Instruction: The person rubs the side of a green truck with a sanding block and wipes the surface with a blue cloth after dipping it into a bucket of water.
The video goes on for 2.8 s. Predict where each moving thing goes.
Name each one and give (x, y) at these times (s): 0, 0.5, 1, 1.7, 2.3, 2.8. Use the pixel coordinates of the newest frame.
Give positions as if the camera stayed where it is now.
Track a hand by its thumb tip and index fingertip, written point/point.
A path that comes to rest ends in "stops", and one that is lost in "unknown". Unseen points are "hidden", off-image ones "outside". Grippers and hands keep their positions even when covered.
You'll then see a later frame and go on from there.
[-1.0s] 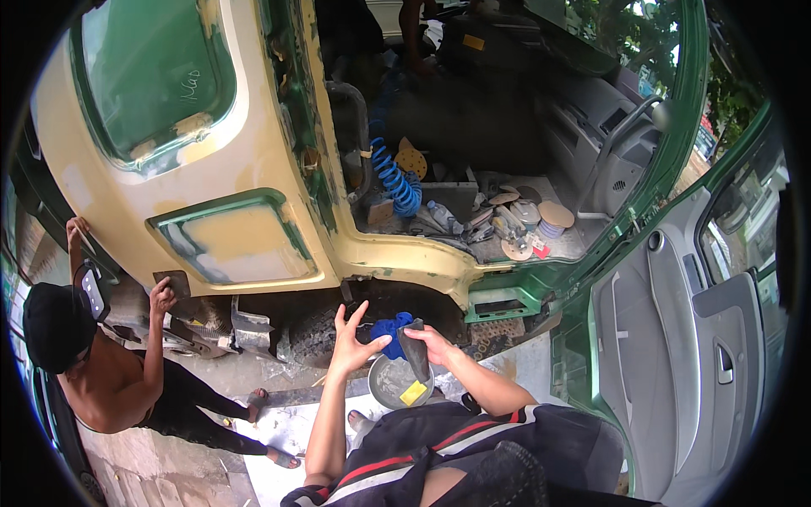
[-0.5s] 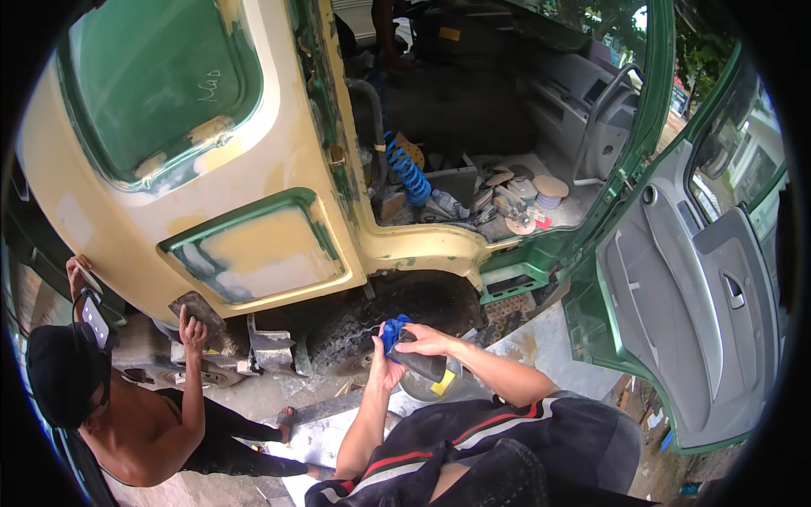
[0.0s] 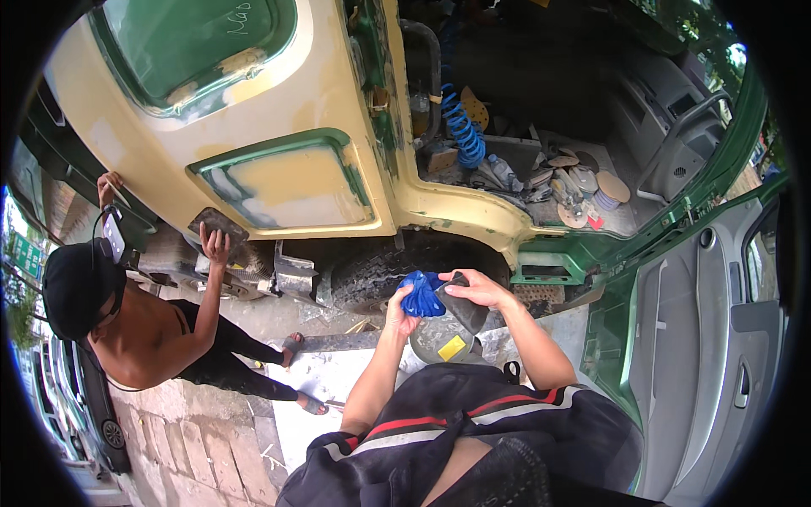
blue cloth: (422, 294) (388, 243) outside outside outside outside
dark gray sanding block: (464, 305) (451, 273) (478, 271) (434, 124) (409, 65) (404, 64)
left hand: (409, 287)/(419, 277) (393, 250)/(378, 212) outside outside outside outside
right hand: (445, 291)/(439, 284) (447, 250)/(448, 251) (470, 246)/(473, 247) (426, 105)/(432, 110) (393, 57)/(410, 58) (391, 59)/(407, 57)

